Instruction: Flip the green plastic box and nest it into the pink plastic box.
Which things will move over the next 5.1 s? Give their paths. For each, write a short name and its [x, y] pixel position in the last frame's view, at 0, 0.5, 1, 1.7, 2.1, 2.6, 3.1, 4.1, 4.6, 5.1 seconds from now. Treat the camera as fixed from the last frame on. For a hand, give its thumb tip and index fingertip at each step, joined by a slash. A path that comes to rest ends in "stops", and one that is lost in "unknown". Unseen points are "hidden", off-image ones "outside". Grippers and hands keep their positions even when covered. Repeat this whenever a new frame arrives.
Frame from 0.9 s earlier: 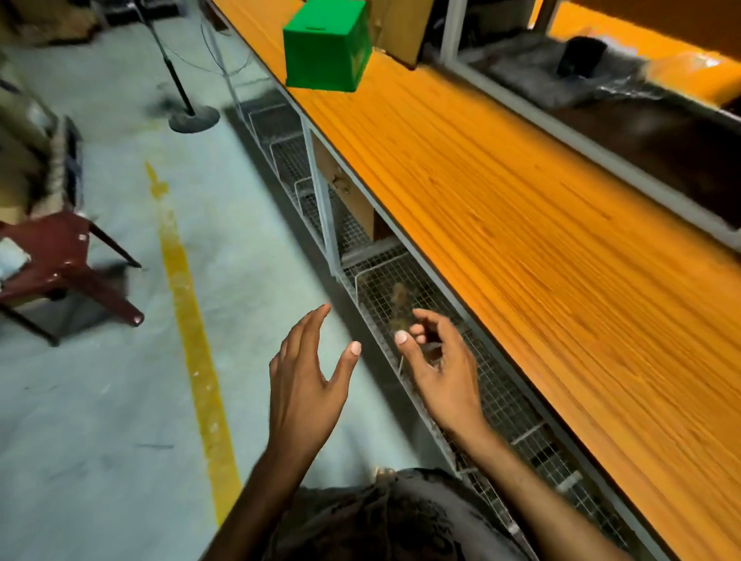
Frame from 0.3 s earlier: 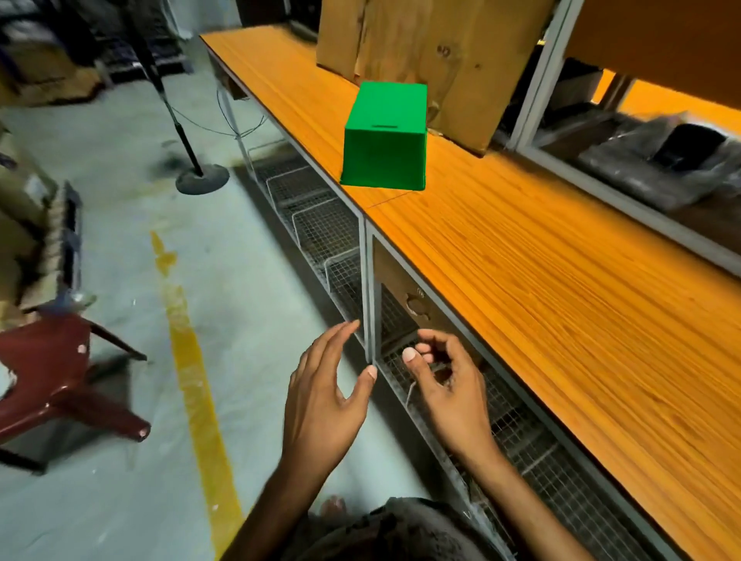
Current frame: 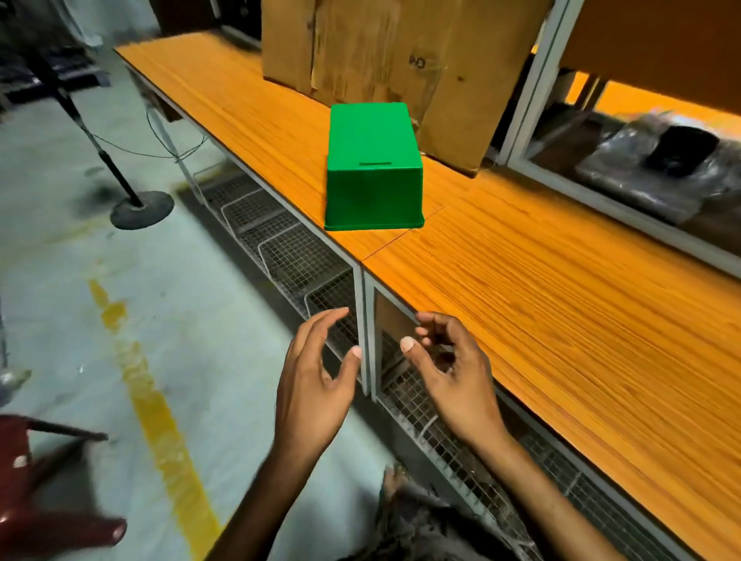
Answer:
green plastic box: [374, 165] [374, 165] [366, 142] [372, 107] [384, 132] [367, 118] [370, 107] [400, 80] [387, 138] [423, 229]
left hand: [352, 343]/[348, 305] [332, 214]/[320, 192] [319, 162]/[313, 140] [314, 56]/[312, 6] [319, 103]/[326, 71] [318, 84]/[320, 65] [316, 61]/[319, 37] [319, 93]/[311, 55] [327, 102]/[339, 85] [346, 169]/[396, 158]
right hand: [408, 333]/[416, 309] [387, 204]/[415, 187] [376, 182]/[408, 145] [414, 59]/[430, 29] [432, 72]/[454, 54] [381, 109]/[404, 74] [397, 104]/[421, 58] [411, 112]/[420, 99] [402, 151]/[414, 128] [406, 287]/[471, 256]

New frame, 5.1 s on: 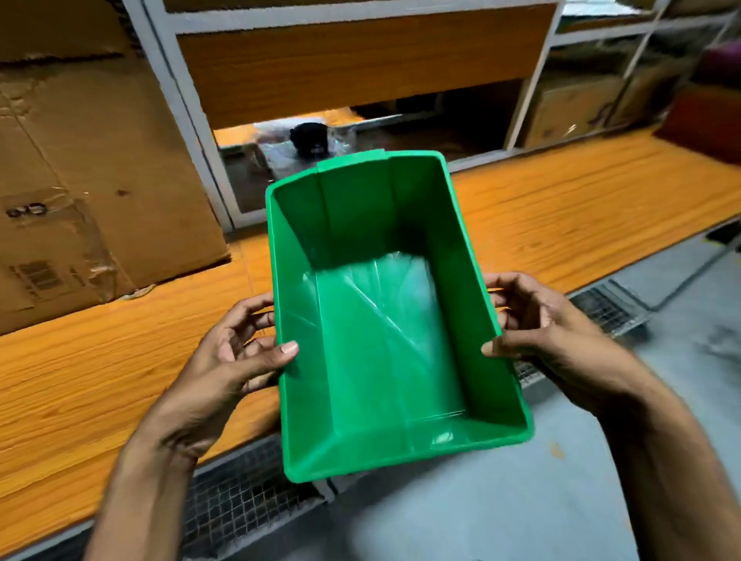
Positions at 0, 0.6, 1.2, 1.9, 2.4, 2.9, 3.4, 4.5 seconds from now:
green plastic box: [388, 318] outside outside outside outside outside outside outside
left hand: [305, 358]/[290, 299] [677, 385]/[658, 333] outside outside outside outside outside outside
right hand: [485, 357]/[470, 290] outside outside outside outside outside outside outside

